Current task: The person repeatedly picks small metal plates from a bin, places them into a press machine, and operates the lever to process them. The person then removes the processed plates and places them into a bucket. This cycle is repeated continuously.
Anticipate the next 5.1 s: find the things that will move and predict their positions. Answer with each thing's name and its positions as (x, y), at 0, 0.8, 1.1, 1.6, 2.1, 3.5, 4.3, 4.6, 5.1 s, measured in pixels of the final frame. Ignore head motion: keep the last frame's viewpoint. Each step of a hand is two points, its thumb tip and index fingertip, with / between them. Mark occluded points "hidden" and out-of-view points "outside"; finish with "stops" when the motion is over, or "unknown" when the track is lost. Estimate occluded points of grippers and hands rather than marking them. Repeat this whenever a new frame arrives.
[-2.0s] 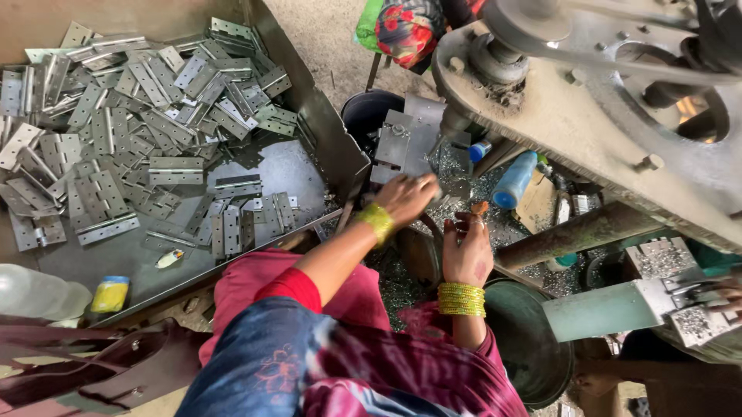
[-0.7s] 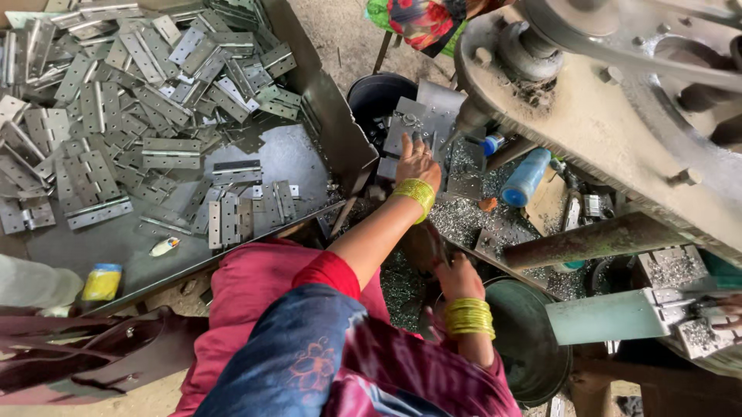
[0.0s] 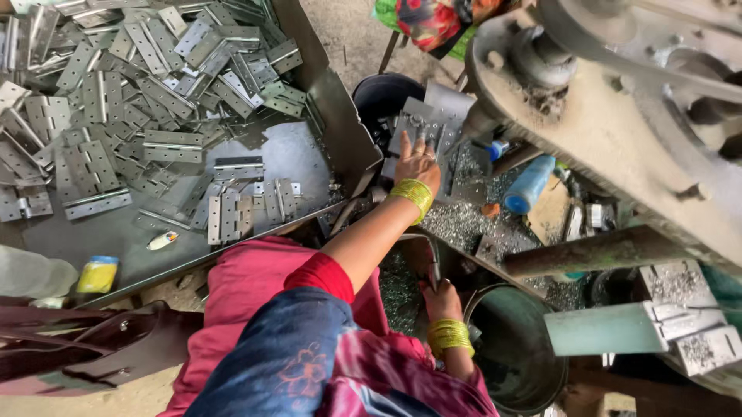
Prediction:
bent metal press lever: (432, 257) (439, 240) (438, 229) (438, 234) (438, 235) (436, 257) (427, 262) (440, 244) (444, 242)
steel hinge plate: (279, 200) (270, 200) (284, 194) (433, 141) (438, 136) (444, 116) (446, 105) stops
steel hinge plate: hidden hidden hidden hidden hidden hidden hidden (434, 181) (432, 162)
left hand: (426, 168)/(428, 158) (300, 187)/(304, 168) (281, 184)/(282, 179) (413, 173)/(410, 153) (427, 190)/(422, 187) (431, 174)/(427, 176) (437, 155)/(435, 149) (414, 191)/(423, 179) (435, 182)/(432, 172)
right hand: (424, 281)/(438, 285) (474, 245)/(476, 243) (464, 224)/(472, 223) (456, 239)/(462, 239) (451, 244)/(462, 242) (426, 278)/(442, 278) (419, 284)/(433, 288) (455, 247)/(468, 240) (460, 237)/(466, 234)

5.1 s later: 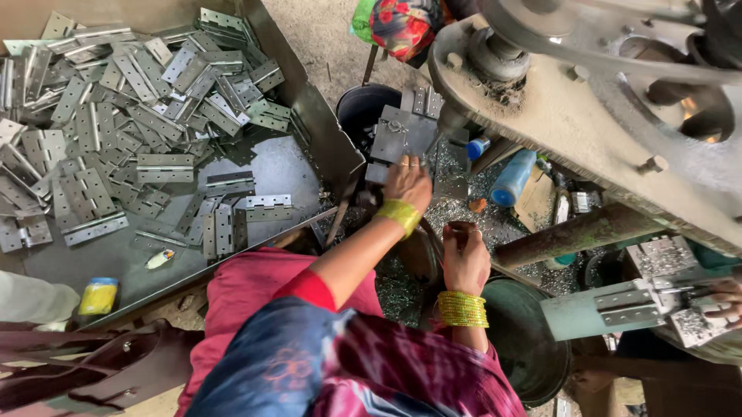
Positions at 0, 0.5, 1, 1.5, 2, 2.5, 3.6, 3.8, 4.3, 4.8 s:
bent metal press lever: (432, 235) (429, 230) (431, 245) (429, 252) (425, 258) (431, 251) (427, 205) (426, 202) (427, 207) (430, 233)
steel hinge plate: (416, 162) (411, 159) (412, 150) (416, 139) (419, 134) (420, 137) hidden hidden hidden hidden
steel hinge plate: (218, 233) (218, 233) (218, 233) (218, 233) (218, 233) (218, 233) (194, 216) (194, 213) (265, 201) (418, 139)
left hand: (421, 180)/(418, 171) (422, 184)/(412, 184) (419, 179)/(413, 174) (416, 166)/(412, 158) (423, 162)/(417, 154) (419, 162)/(415, 145) (222, 201)/(220, 200) (223, 206)/(219, 197) (282, 206)/(282, 206) (415, 208)/(414, 194)
right hand: (447, 228)/(453, 226) (436, 242)/(451, 233) (429, 269)/(440, 271) (423, 273)/(439, 275) (423, 277)/(438, 278) (428, 269)/(443, 273) (454, 178)/(459, 179) (448, 180)/(455, 181) (436, 205)/(448, 204) (430, 246)/(449, 233)

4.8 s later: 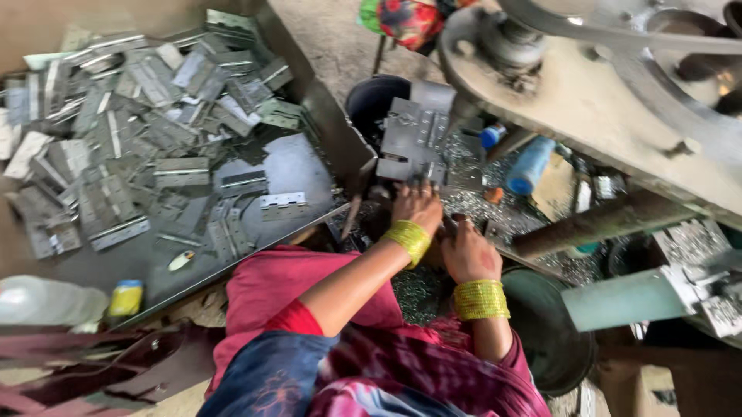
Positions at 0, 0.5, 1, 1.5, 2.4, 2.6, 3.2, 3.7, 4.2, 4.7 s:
bent metal press lever: (446, 226) (443, 226) (446, 233) (444, 243) (437, 253) (441, 249) (457, 233) (445, 221) (447, 241) (449, 235)
steel hinge plate: (430, 130) (432, 124) (435, 116) (437, 111) (441, 93) (441, 89) (441, 89) (441, 89) hidden hidden
steel hinge plate: hidden hidden hidden hidden hidden hidden (447, 150) (425, 148) (422, 145) (424, 130)
left hand: (430, 200)/(428, 186) (431, 178)/(423, 168) (430, 171)/(424, 161) (424, 172)/(425, 158) (431, 150)/(430, 134) (431, 155)/(429, 139) (454, 167)/(449, 163) (431, 179)/(422, 174) (428, 166)/(430, 145) (427, 159)/(425, 147)
right hand: (446, 239)/(465, 225) (443, 251)/(456, 232) (444, 265)/(457, 262) (438, 268)/(453, 268) (437, 272)/(450, 273) (432, 270)/(450, 271) (468, 221)/(474, 218) (456, 227)/(463, 224) (445, 259)/(458, 259) (450, 261)/(462, 257)

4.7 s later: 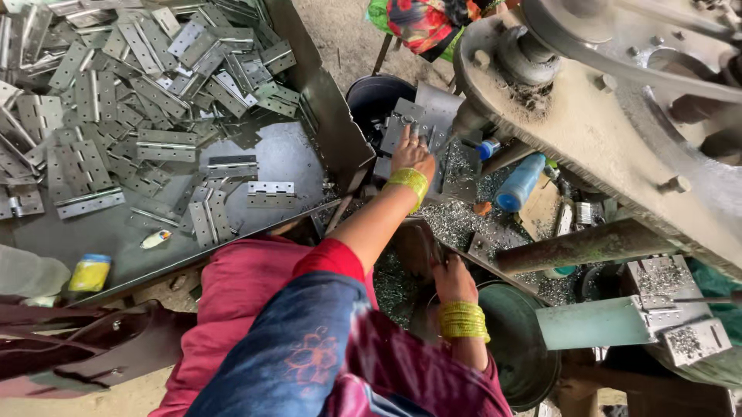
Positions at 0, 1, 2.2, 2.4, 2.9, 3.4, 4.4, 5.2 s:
bent metal press lever: (434, 243) (430, 248) (426, 219) (427, 230) (429, 237) (426, 238) (425, 251) (428, 246)
steel hinge plate: (232, 166) (232, 166) (378, 163) (414, 168) (426, 131) (427, 131) (435, 105) (435, 98)
left hand: (422, 166)/(420, 153) (356, 189)/(365, 181) (362, 173)/(368, 168) (420, 194)/(421, 179) (420, 186)/(412, 180) (417, 189)/(411, 174) (410, 167)/(419, 153) (418, 177)/(421, 155)
right hand: (432, 269)/(444, 266) (448, 258)/(453, 258) (442, 221)/(449, 219) (442, 233)/(449, 232) (427, 252)/(443, 249) (426, 259)/(439, 257) (417, 276)/(431, 276) (432, 261)/(448, 257)

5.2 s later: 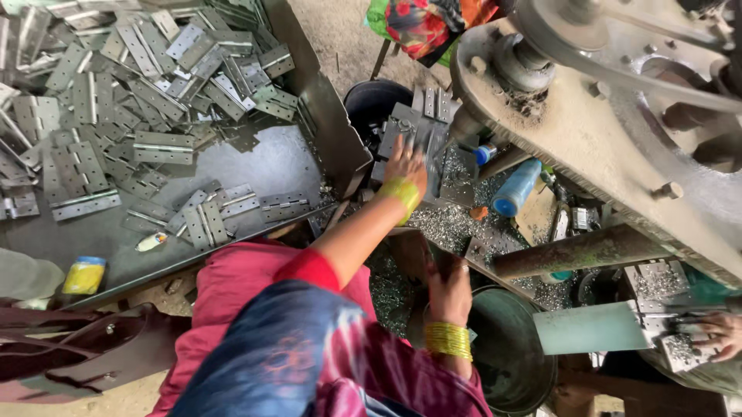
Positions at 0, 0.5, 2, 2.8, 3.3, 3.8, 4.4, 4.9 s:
bent metal press lever: (428, 251) (439, 253) (421, 261) (419, 262) (417, 261) (420, 260) (432, 225) (429, 231)
steel hinge plate: hidden (428, 168) (422, 166) (424, 152) (422, 140) (424, 131) hidden hidden
steel hinge plate: hidden hidden hidden (207, 223) (207, 223) (207, 223) (187, 218) (235, 194)
left hand: (418, 181)/(421, 159) (439, 172)/(435, 171) (421, 190)/(413, 181) (421, 178)/(416, 172) (422, 164)/(422, 154) (432, 145)/(429, 130) (208, 206)/(194, 188) (256, 198)/(256, 198)
right hand: (431, 267)/(448, 263) (456, 235)/(463, 237) (415, 276)/(426, 281) (417, 278)/(428, 281) (411, 281)/(423, 287) (411, 285)/(421, 288) (446, 247)/(460, 245) (436, 250)/(446, 247)

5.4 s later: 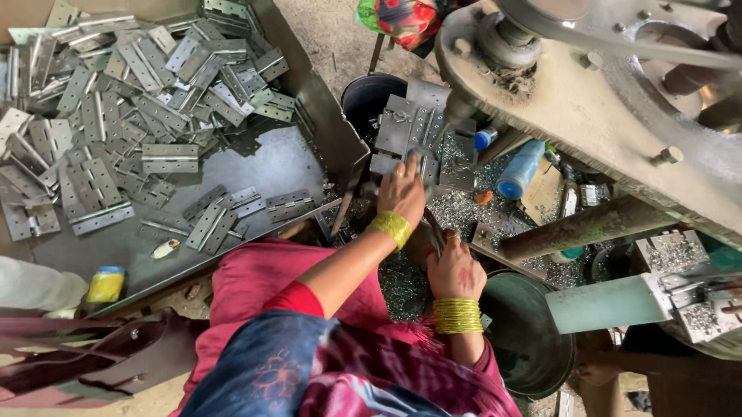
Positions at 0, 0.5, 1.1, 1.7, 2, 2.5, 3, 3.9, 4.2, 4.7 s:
bent metal press lever: (436, 229) (427, 247) (426, 250) (436, 244) (426, 249) (424, 253) (432, 219) (430, 240) stops
steel hinge plate: (425, 130) (426, 122) (424, 123) (430, 111) (433, 96) (430, 93) stops
steel hinge plate: hidden hidden hidden hidden hidden hidden (414, 175) (415, 149) (411, 146) (414, 130)
left hand: (421, 190)/(417, 177) (418, 171)/(414, 165) (414, 179)/(409, 174) (419, 162)/(415, 156) (420, 157)/(419, 147) (425, 146)/(421, 139) (423, 186)/(428, 184) (417, 174)/(414, 162) (417, 175)/(414, 171) (420, 158)/(420, 151)
right hand: (432, 252)/(450, 236) (424, 267)/(441, 262) (421, 274)/(431, 275) (431, 263)/(445, 265) (420, 274)/(433, 275) (417, 276)/(431, 278) (443, 218)/(455, 217) (427, 262)/(444, 252) (428, 262)/(440, 261) (429, 260)/(443, 262)

